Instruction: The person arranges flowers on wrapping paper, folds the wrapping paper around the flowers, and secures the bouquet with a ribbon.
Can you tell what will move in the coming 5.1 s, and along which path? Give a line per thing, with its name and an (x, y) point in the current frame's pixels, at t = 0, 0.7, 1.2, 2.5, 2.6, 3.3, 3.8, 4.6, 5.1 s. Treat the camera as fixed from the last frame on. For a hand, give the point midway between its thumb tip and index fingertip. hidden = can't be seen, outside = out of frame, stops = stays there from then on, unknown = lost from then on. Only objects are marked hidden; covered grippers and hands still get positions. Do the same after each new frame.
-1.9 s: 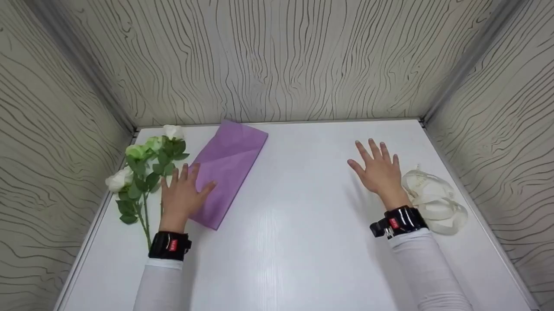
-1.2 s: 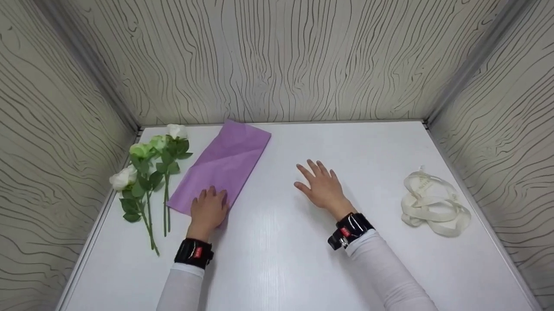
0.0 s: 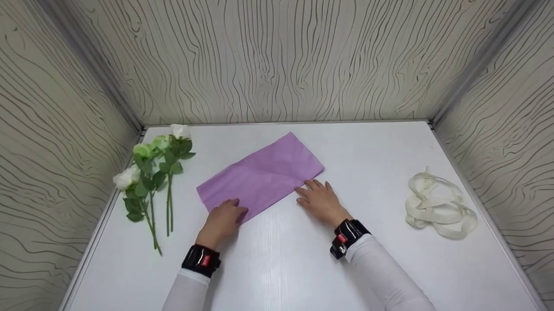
purple and pink wrapping paper: (261, 176) (278, 179) (279, 186) (278, 187) (278, 187) (278, 181) (270, 181) (266, 180) (270, 178)
left hand: (253, 222) (257, 221) (259, 219) (257, 220) (257, 220) (260, 216) (278, 193) (295, 187) (292, 192)
right hand: (303, 201) (306, 221) (316, 211) (332, 195) (332, 195) (327, 182) (319, 186) (297, 202) (314, 197)

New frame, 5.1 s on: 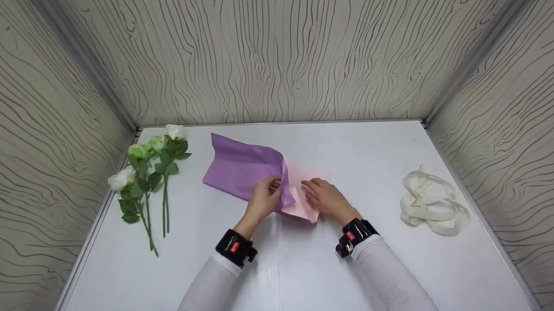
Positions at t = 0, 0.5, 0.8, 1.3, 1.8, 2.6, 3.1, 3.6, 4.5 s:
purple and pink wrapping paper: (267, 178) (279, 174) (277, 173) (274, 177) (278, 180) (281, 183) stops
left hand: (289, 191) (261, 198) (249, 203) (238, 203) (264, 223) (258, 213) (258, 215) (259, 218) (203, 206)
right hand: (311, 196) (320, 200) (324, 202) (325, 203) (313, 205) (322, 203) (333, 202) (336, 202) (344, 198)

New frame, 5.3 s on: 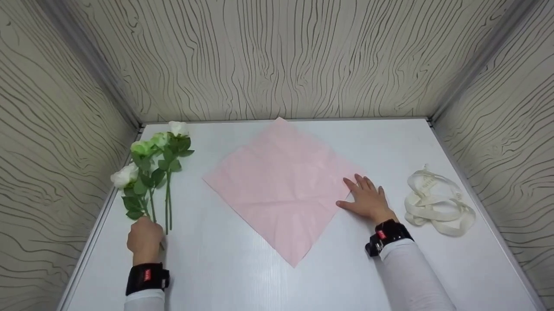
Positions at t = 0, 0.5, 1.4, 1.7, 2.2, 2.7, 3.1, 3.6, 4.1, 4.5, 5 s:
white rose with leaves: (135, 200) (135, 200) (249, 153) (266, 159) (268, 164) (268, 164) (273, 154) (276, 149) stops
left hand: (162, 238) (159, 231) (259, 186) (274, 189) (275, 195) (275, 208) (282, 197) (284, 191) (281, 193) (238, 189) (162, 204)

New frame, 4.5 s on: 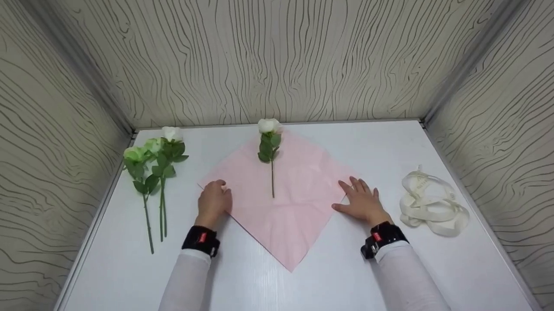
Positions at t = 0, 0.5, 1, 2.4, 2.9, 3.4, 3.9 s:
green rose with leaves: (143, 187) (143, 187) (143, 188) (202, 136) (259, 147) (262, 150) (261, 153)
left hand: (234, 194) (156, 210) (153, 236) (216, 185) (267, 186) (270, 187) (272, 189)

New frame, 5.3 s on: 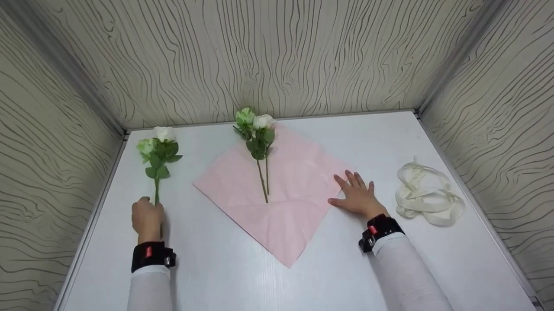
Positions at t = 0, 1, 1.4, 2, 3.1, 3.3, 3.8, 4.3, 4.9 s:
white rose with leaves: (160, 164) (162, 168) (173, 158) (254, 126) (275, 142) stops
left hand: (162, 210) (170, 223) (186, 206) (252, 181) (276, 186) (275, 188) (274, 190) (271, 190) (247, 186)

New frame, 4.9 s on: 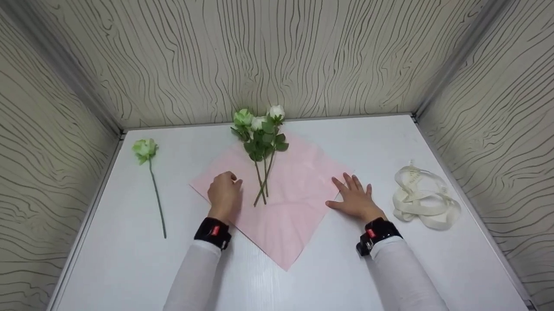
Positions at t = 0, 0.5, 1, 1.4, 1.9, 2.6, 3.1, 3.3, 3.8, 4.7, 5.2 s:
green rose with bare stem: (151, 164) (151, 164) (150, 165) (150, 164) (197, 131) (263, 128) (259, 133) stops
left hand: (245, 188) (173, 207) (168, 224) (168, 222) (210, 193) (269, 184) (268, 184) (267, 184) (260, 186) (238, 211) (237, 211)

